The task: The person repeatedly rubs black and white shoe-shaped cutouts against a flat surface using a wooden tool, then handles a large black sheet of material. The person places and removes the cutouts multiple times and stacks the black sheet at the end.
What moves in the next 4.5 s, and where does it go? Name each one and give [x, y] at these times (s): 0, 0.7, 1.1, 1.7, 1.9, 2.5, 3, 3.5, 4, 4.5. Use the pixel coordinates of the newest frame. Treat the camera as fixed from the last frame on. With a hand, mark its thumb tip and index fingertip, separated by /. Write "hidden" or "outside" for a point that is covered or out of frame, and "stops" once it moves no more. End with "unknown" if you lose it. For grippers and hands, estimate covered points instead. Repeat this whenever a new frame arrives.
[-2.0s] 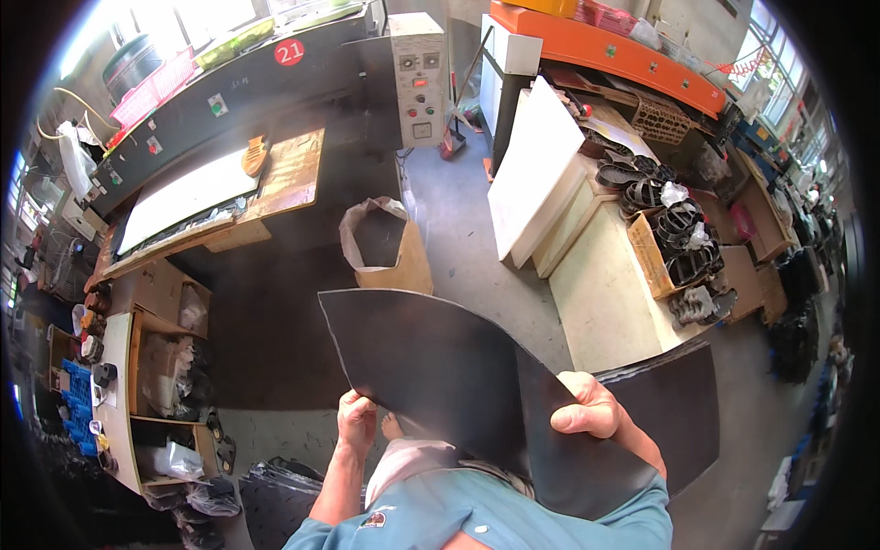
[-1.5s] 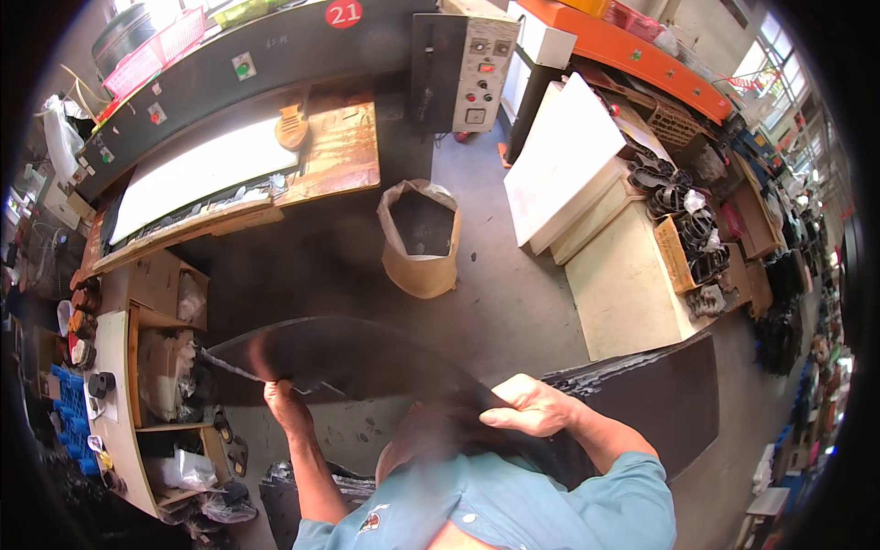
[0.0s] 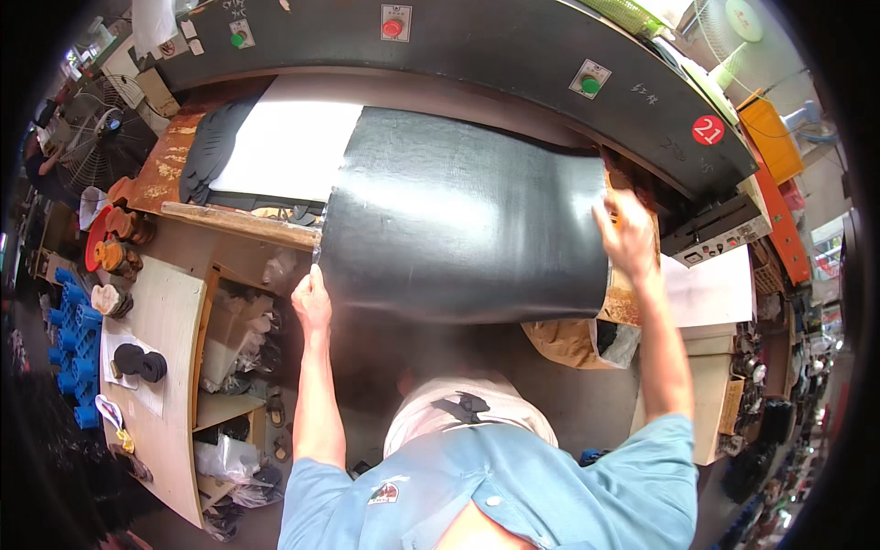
large black sheet: [465, 217] [465, 218] [447, 186] [432, 209] [438, 198] [451, 178] [454, 182] [461, 183] [445, 198] [444, 189]
orange wooden shoe-shaped cutting die: [613, 203] [613, 203] [613, 203] [613, 203] [613, 203] [613, 203] [613, 203] [613, 203] [600, 194] [578, 187]
left hand: [312, 266]/[317, 291] [285, 251]/[285, 251] [296, 166]/[288, 174] [282, 197]/[269, 198] [281, 184]/[269, 188] [334, 101]/[323, 99] [335, 113]/[323, 106] [331, 117]/[319, 108] [333, 121]/[322, 110] [343, 128]/[329, 114]
right hand: [599, 208]/[606, 202] [591, 304]/[594, 312] [576, 228]/[579, 228] [555, 276]/[570, 287] [561, 268]/[570, 282] [566, 166]/[574, 174] [577, 171]/[577, 177] [573, 170]/[580, 171] [584, 230]/[608, 197] [559, 233]/[582, 204]

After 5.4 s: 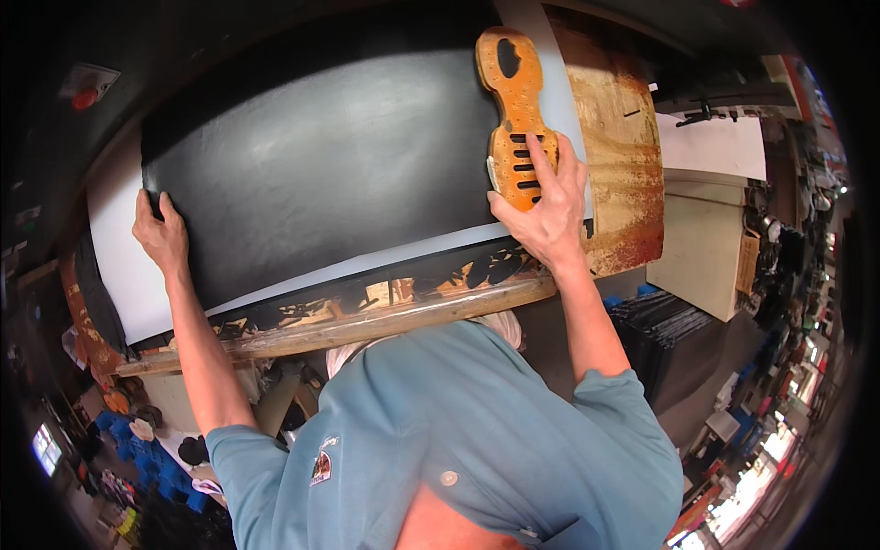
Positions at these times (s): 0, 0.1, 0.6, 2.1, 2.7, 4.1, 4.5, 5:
large black sheet: [330, 158] [324, 156] [342, 147] [376, 140] [381, 145] [320, 161] stops
orange wooden shoe-shaped cutting die: [517, 121] [516, 120] [617, 133] [634, 166] [633, 170] [166, 205] [165, 212] [169, 282]
sliding wooden press table with white board: [344, 206] [344, 206] [344, 206] [344, 206] [344, 206] [344, 206] [344, 206] [279, 216]
left hand: [161, 192]/[147, 188] [163, 194]/[152, 191] [160, 190]/[142, 186] [183, 175]/[158, 168] [193, 197]/[169, 188] [200, 233]/[174, 202] [185, 249]/[167, 224] [261, 298]/[257, 308]
right hand: [500, 197]/[530, 137] [501, 196]/[532, 135] [583, 186]/[616, 149] [564, 155]/[576, 183] [607, 173]/[630, 159] [223, 260]/[212, 208] [231, 271]/[215, 204] [289, 193]/[293, 186]

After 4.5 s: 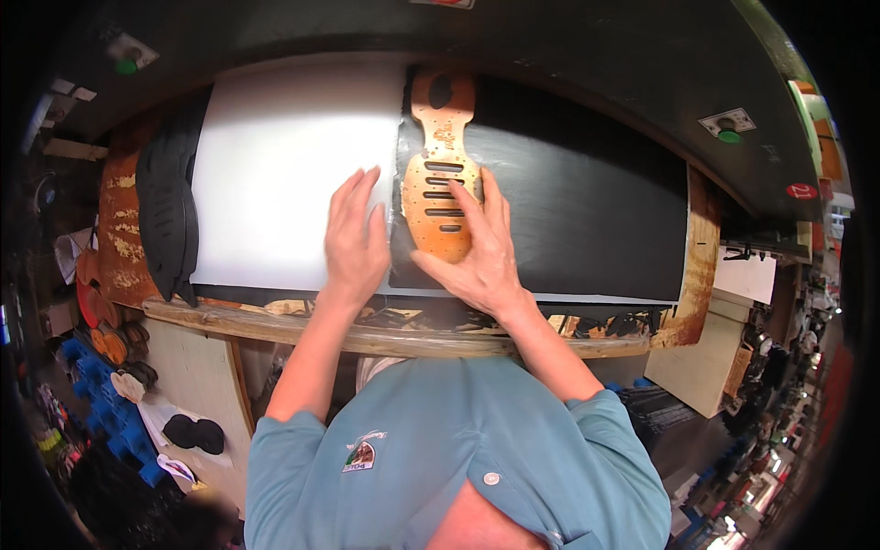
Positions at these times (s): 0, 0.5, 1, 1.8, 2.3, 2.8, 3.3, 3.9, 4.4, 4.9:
orange wooden shoe-shaped cutting die: [441, 165] [433, 238] [433, 238] [433, 238] [404, 291] [440, 378] [454, 390] [493, 333] [479, 366] [479, 366]
black slotted shoe-shaped cutout: hidden hidden hidden hidden hidden [453, 329] [421, 327] [359, 333] [394, 374] [361, 406]
sliding wooden press table with white board: [406, 213] [445, 218] [436, 209] [408, 210] [391, 300] stops
left hand: [375, 210]/[373, 174] [426, 296]/[418, 305] [434, 220]/[418, 232] [441, 247]/[425, 256] [370, 293]/[369, 266] [417, 356]/[394, 330] [391, 360]/[397, 351] [337, 361]/[338, 339] [378, 404]/[400, 345] [336, 429]/[362, 397]
right hand: [424, 258]/[456, 188] [592, 227]/[597, 224] [626, 245]/[629, 250] [598, 262]/[597, 260] [400, 307]/[425, 251] [473, 397]/[483, 315] [474, 401]/[471, 318] [486, 359]/[510, 319] [397, 322]/[395, 285] [383, 347]/[376, 321]

